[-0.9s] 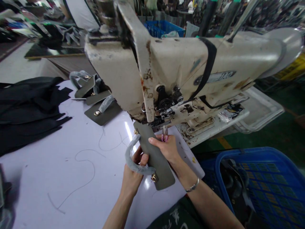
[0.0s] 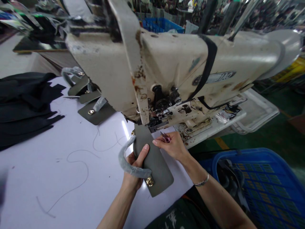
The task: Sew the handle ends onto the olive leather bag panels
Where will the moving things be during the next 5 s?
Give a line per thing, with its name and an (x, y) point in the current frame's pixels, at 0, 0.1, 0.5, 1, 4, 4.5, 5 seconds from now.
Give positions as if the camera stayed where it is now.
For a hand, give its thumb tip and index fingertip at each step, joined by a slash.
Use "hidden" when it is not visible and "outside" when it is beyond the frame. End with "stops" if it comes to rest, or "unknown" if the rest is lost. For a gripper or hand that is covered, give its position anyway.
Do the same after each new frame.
olive leather panel with wrapped handle: (152, 160) (151, 158) (151, 154) (146, 145) (129, 139) (130, 139) (138, 142)
pink thread snips: (165, 137) (166, 136) (166, 133) (163, 128) (157, 129) (157, 128) (156, 132)
left hand: (148, 143)/(149, 145) (146, 138)/(147, 141) (144, 132)/(143, 133) (139, 123)/(140, 124) (137, 120)/(138, 121) (138, 118)/(139, 121) unknown
right hand: (153, 142)/(154, 145) (153, 142)/(154, 146) (152, 139)/(153, 141) (147, 129)/(151, 133) (144, 127)/(144, 132) (144, 127)/(144, 132) (141, 131)/(144, 134)

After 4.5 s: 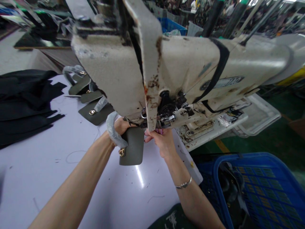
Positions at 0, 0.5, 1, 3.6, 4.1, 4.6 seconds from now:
olive leather panel with wrapped handle: (132, 141) (140, 145) (141, 141) (136, 135) (137, 133) (140, 136)
pink thread snips: (160, 131) (159, 135) (159, 133) (166, 126) (165, 129) (163, 135)
right hand: (146, 129)/(146, 134) (144, 134)/(146, 137) (145, 132)/(147, 135) (155, 130)/(163, 136) (152, 132)/(159, 137) (150, 137)/(163, 141)

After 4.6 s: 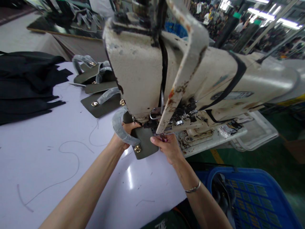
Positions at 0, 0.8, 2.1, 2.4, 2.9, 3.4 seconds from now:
olive leather panel with wrapped handle: (141, 135) (135, 126) (130, 126) (127, 123) (121, 121) (111, 142)
pink thread snips: (163, 137) (160, 137) (153, 139) (151, 139) (152, 139) (160, 137)
left hand: (144, 122)/(140, 119) (139, 109)/(138, 109) (132, 104)/(135, 102) (133, 109)/(136, 106) (129, 112)/(128, 110) (124, 138)/(117, 141)
right hand: (150, 138)/(162, 144) (146, 133)/(148, 139) (143, 129)/(140, 139) (142, 131)/(139, 141) (143, 131)/(141, 141) (148, 133)/(155, 144)

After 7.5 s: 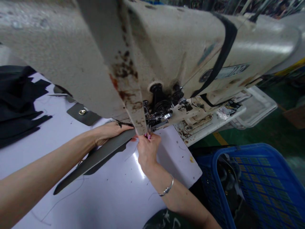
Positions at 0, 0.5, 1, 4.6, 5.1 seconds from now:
olive leather panel with wrapped handle: (98, 158) (131, 179) (154, 167) (107, 138) (107, 138)
pink thread snips: (148, 135) (154, 132) (159, 130) (183, 151) outside
right hand: (138, 127)/(132, 137) (140, 129)/(143, 139) (144, 130)/(147, 136) (173, 148)/(172, 140) outside/(52, 186)

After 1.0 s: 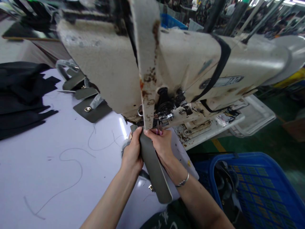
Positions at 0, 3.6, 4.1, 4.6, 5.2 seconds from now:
olive leather panel with wrapped handle: (152, 165) (111, 134) (111, 134) (111, 134) hidden
olive leather panel with wrapped handle: hidden outside outside (87, 162) (125, 150)
pink thread snips: (159, 131) (181, 153) (61, 225) (131, 167) (148, 138)
left hand: (142, 128)/(143, 131) outside unknown
right hand: (145, 130)/(148, 136) (171, 149)/(171, 141) (53, 226)/(58, 174) (102, 177)/(109, 178) (131, 145)/(135, 146)

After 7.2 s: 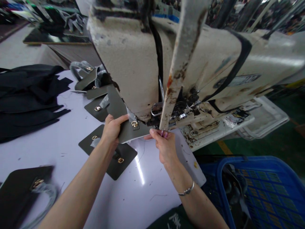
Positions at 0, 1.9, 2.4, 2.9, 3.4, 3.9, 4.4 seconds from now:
olive leather panel with wrapped handle: (120, 133) (120, 133) (120, 133) (120, 133) (120, 133) (131, 117) (123, 115)
olive leather panel with wrapped handle: (125, 118) (106, 128) (108, 151) (116, 155) (125, 150) (98, 166) (98, 166)
pink thread snips: (163, 133) (159, 135) (160, 138) (165, 136) (166, 136) (142, 139) (137, 131)
left hand: (131, 115)/(124, 107) (123, 128)/(113, 123) unknown
right hand: (151, 128)/(148, 137) (148, 128)/(152, 138) (150, 134)/(155, 147) (154, 135)/(157, 143) (154, 132)/(159, 143) (135, 137)/(128, 148) (140, 125)/(128, 129)

